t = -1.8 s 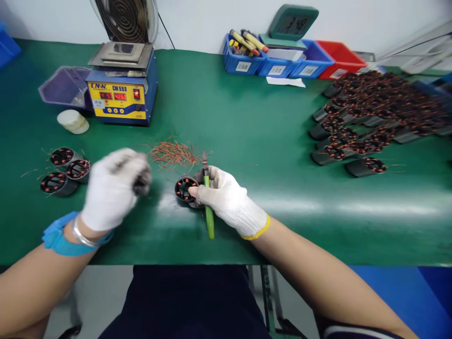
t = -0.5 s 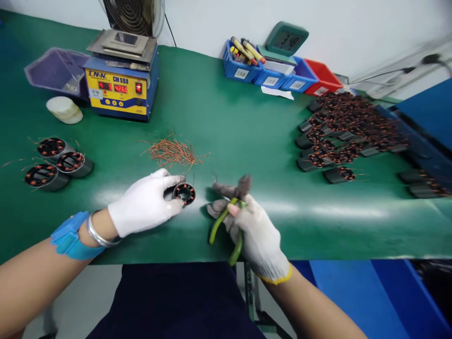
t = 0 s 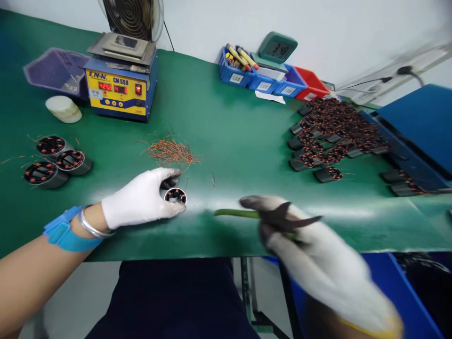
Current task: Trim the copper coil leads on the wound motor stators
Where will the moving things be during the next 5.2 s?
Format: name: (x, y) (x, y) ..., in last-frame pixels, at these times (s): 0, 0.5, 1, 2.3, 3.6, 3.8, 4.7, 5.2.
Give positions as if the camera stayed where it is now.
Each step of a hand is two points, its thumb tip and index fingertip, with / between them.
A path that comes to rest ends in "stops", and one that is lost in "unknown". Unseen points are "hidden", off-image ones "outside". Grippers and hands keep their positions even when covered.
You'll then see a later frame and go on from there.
green-handled cutting pliers: (272, 222) (281, 196) (289, 175) (241, 194) (214, 178) (202, 178) (171, 224) (292, 169)
left hand: (183, 202)/(180, 173) (183, 193)/(182, 162) (184, 189)/(180, 162) (176, 197)/(187, 163) (182, 191)/(184, 158) (179, 192)/(187, 156) (126, 144)/(117, 120) unknown
right hand: (263, 231)/(243, 207) (246, 199)/(233, 184) (275, 165)/(264, 151) (231, 197)/(228, 179) (223, 190)/(214, 167) (217, 187)/(207, 163) (190, 231)/(176, 202) (289, 175)/(297, 164)

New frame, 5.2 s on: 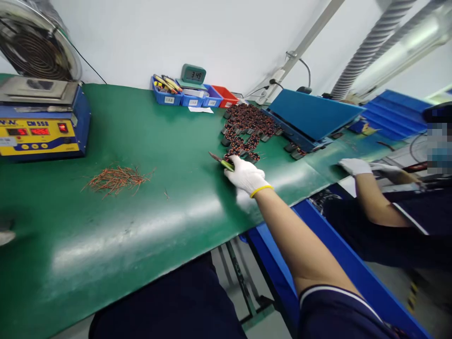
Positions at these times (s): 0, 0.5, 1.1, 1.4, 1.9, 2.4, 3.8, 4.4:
green-handled cutting pliers: (225, 164) (217, 175) stops
copper-wound motor stator: hidden hidden (28, 228) (122, 216) (114, 212) (117, 214) (116, 221) (118, 218)
right hand: (224, 169)/(228, 159) (216, 180)/(225, 173) (137, 236)/(131, 217) (140, 237)/(136, 215) (140, 226)/(136, 203) (133, 207)/(140, 211) (122, 216)/(116, 197) (116, 217)/(117, 206)

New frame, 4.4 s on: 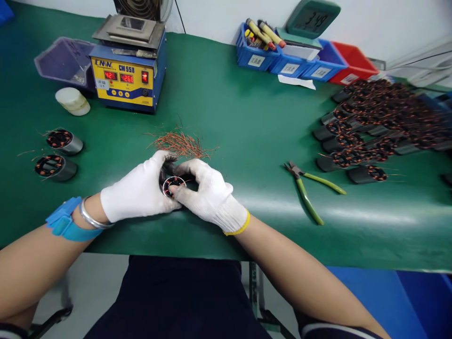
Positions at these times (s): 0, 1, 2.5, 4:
copper-wound motor stator: (174, 186) (166, 190) (176, 193) (180, 179)
left hand: (182, 198)/(178, 158) (171, 202)/(169, 183) (175, 197)/(182, 192) (186, 189)/(179, 168)
right hand: (173, 184)/(175, 173) (173, 205)/(175, 180) (200, 188)/(208, 201) (192, 191)/(195, 195)

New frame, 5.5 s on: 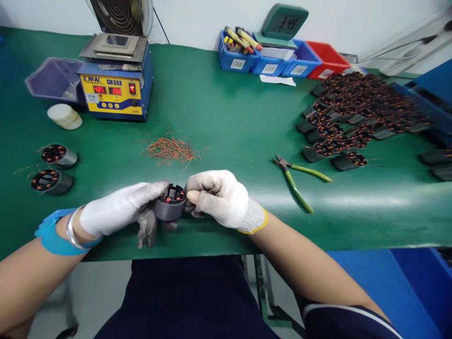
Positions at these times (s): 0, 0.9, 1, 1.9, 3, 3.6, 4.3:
green-handled cutting pliers: (295, 178) (295, 178) (295, 178) (286, 179) (207, 221) (196, 215) (194, 186)
copper-wound motor stator: (171, 202) (166, 190) (167, 192) (163, 190) (163, 187) (164, 188) (177, 204)
left hand: (170, 180)/(176, 207) (174, 196)/(174, 171) (173, 199)/(175, 176) (169, 192)/(169, 194) (176, 184)/(176, 187) (173, 187)/(177, 188) (172, 204)/(184, 187)
right hand: (186, 196)/(192, 205) (186, 202)/(181, 174) (186, 193)/(179, 186) (277, 203)/(307, 170) (206, 244)/(184, 215) (201, 237)/(188, 217) (183, 207)/(186, 189)

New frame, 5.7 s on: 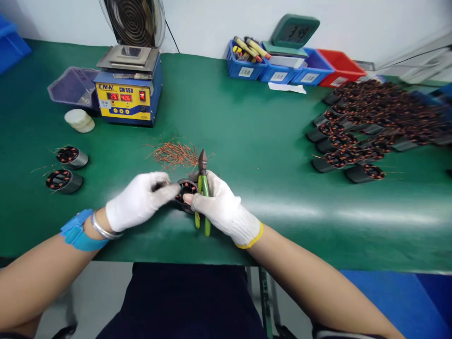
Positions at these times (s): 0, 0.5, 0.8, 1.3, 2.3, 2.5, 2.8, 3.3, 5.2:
green-handled cutting pliers: (203, 191) (196, 199) (197, 223) (167, 241) (209, 201) (204, 199) (201, 197) (197, 186) (290, 183)
copper-wound motor stator: (186, 194) (179, 196) (171, 206) (167, 210) (166, 207) (166, 206) (166, 206) (165, 206) hidden
left hand: (176, 183)/(163, 194) (186, 192)/(180, 188) (172, 197)/(176, 191) (141, 144)/(142, 147) (175, 193)/(179, 167) (175, 191)/(179, 167) (176, 189)/(179, 169) (171, 197)/(181, 168) unknown
right hand: (181, 196)/(193, 183) (178, 205)/(187, 192) (197, 227)/(180, 206) (184, 244)/(163, 225) (221, 213)/(212, 195) (214, 210)/(208, 195) (208, 207)/(206, 196) (206, 191)/(198, 178) (286, 182)/(293, 172)

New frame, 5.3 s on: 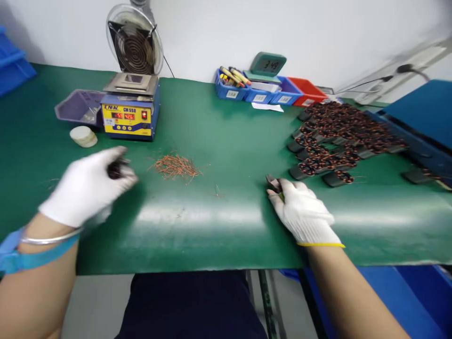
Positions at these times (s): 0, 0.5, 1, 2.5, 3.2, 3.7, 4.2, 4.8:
green-handled cutting pliers: (277, 188) (269, 197) stops
copper-wound motor stator: (119, 170) (172, 212) (173, 212) (174, 209) (175, 211) (174, 210) stops
left hand: (135, 175)/(128, 156) (163, 236)/(170, 175) (178, 219)/(182, 175) (183, 219)/(171, 171) (180, 215)/(173, 172) (179, 215)/(175, 171) (172, 215)/(173, 173) (179, 213)/(182, 201)
right hand: (271, 191)/(277, 184) (216, 212)/(219, 197) (191, 236)/(191, 236) (179, 205)/(179, 198) (191, 209)/(193, 202) (194, 206)/(199, 212) (176, 221)/(176, 198) (187, 214)/(185, 216)

